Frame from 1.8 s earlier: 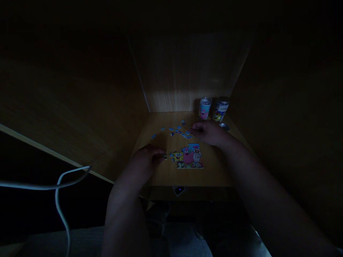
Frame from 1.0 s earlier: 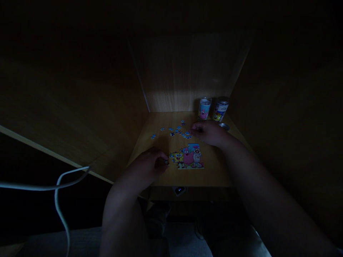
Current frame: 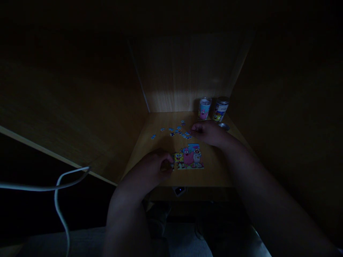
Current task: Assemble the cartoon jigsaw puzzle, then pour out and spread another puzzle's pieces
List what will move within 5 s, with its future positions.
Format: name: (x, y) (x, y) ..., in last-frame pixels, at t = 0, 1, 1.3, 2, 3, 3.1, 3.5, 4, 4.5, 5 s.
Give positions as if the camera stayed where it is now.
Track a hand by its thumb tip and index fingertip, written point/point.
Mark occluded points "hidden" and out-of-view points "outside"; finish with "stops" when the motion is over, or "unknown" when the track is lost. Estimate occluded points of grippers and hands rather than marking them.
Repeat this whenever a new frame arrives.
blue jigsaw piece: (153, 136) (153, 136) (153, 136) (153, 136) (153, 136) (153, 136) (157, 142) (161, 148) (166, 155) (167, 153)
left hand: (169, 170)/(173, 167) (172, 169)/(179, 164) (174, 169)/(179, 170) (173, 165)/(178, 167) (152, 145)/(153, 138) (152, 145)/(153, 137) (156, 146)/(156, 145) (162, 147)/(161, 150) (157, 152)/(162, 154) (165, 156)/(167, 153)
right hand: (190, 132)/(194, 136) (190, 133)/(194, 136) (190, 133)/(194, 137) (190, 133)/(194, 137) (191, 131)/(196, 135) (193, 129)/(196, 134) (197, 124)/(199, 129) (197, 124)/(199, 129) (198, 124)/(200, 129) (199, 122)/(200, 125)

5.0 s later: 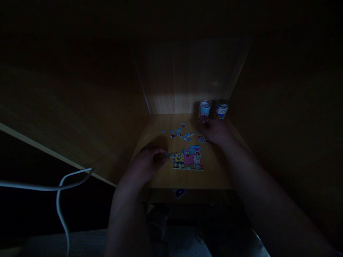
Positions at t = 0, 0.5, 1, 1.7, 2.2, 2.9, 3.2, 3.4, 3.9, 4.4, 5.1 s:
blue jigsaw piece: (167, 155) (164, 155) (157, 157) (157, 157) (157, 155) hidden hidden hidden hidden (160, 150) (160, 150)
left hand: (166, 157)/(168, 155) (164, 156)/(167, 155) (151, 149)/(154, 152) (154, 159)/(156, 161) (158, 155)/(157, 159) (164, 147)/(167, 144) (160, 146)/(165, 143) (159, 145)/(164, 143) (162, 147)/(169, 147) (152, 144)/(158, 142) (154, 144)/(159, 142)
right hand: (200, 124)/(200, 128) (204, 119)/(205, 123) (203, 120)/(203, 122) (202, 120)/(201, 122) (200, 123)/(200, 126) (194, 133)/(189, 134) (191, 136)/(185, 138) (193, 134)/(187, 138) (197, 134)/(192, 139) (188, 139)/(186, 139) (187, 139)/(186, 138)

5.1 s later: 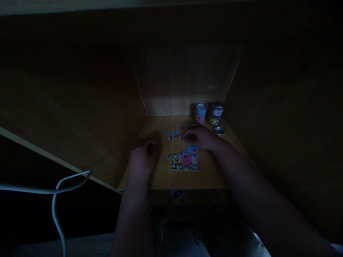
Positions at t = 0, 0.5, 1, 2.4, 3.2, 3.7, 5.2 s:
left hand: (152, 146)/(157, 144) (164, 148)/(165, 146) (178, 171)/(176, 158) (158, 148)/(161, 145) (157, 147)/(160, 144) (155, 150)/(162, 145) (166, 148)/(172, 147)
right hand: (185, 141)/(184, 139) (185, 142)/(185, 140) (185, 139)/(185, 139) (201, 126)/(198, 122) (233, 124)/(228, 121) (224, 149)/(227, 151) (207, 149)/(203, 147)

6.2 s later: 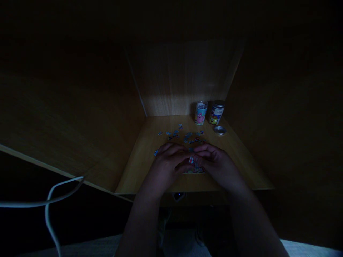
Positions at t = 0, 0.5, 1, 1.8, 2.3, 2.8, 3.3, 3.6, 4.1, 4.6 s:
left hand: (193, 167)/(196, 156) (182, 161)/(184, 151) (154, 150)/(158, 146) (164, 142)/(165, 134) (157, 149)/(160, 144) (159, 152)/(161, 153) (161, 151)/(164, 152) (146, 154)/(150, 142) (140, 157)/(146, 145) (143, 153)/(149, 146)
right hand: (193, 157)/(194, 152) (200, 154)/(198, 153) (220, 149)/(217, 147) (219, 148)/(215, 147) (217, 148)/(214, 146) stops

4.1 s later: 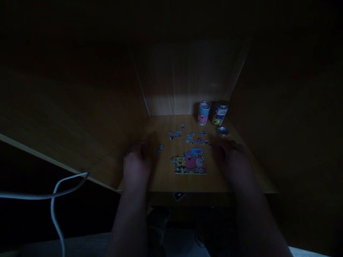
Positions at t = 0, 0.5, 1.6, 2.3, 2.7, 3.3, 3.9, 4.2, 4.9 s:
blue jigsaw piece: (159, 152) (159, 152) (160, 154) (163, 159) (166, 158) (168, 156) (164, 157) stops
left hand: (142, 156)/(148, 144) (145, 152)/(151, 145) (157, 158)/(161, 158) (161, 162)/(164, 165) (165, 160)/(169, 160) (168, 157)/(170, 155) (166, 158)/(167, 157) stops
right hand: (220, 149)/(215, 147) (221, 149)/(217, 145) (221, 149)/(216, 145) (219, 149)/(215, 147) (219, 149)/(214, 146) (220, 152)/(211, 145) (221, 149)/(217, 145) (214, 150)/(211, 138) (207, 154)/(201, 138)

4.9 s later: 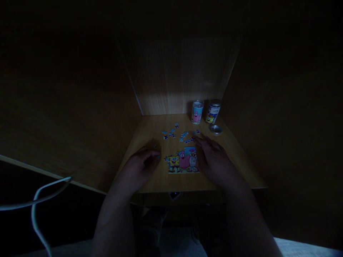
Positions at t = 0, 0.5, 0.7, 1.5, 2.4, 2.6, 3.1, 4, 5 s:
right hand: (200, 153)/(194, 138) (201, 150)/(197, 146) (201, 150)/(199, 147) (201, 150)/(200, 150) (202, 149)/(204, 151) stops

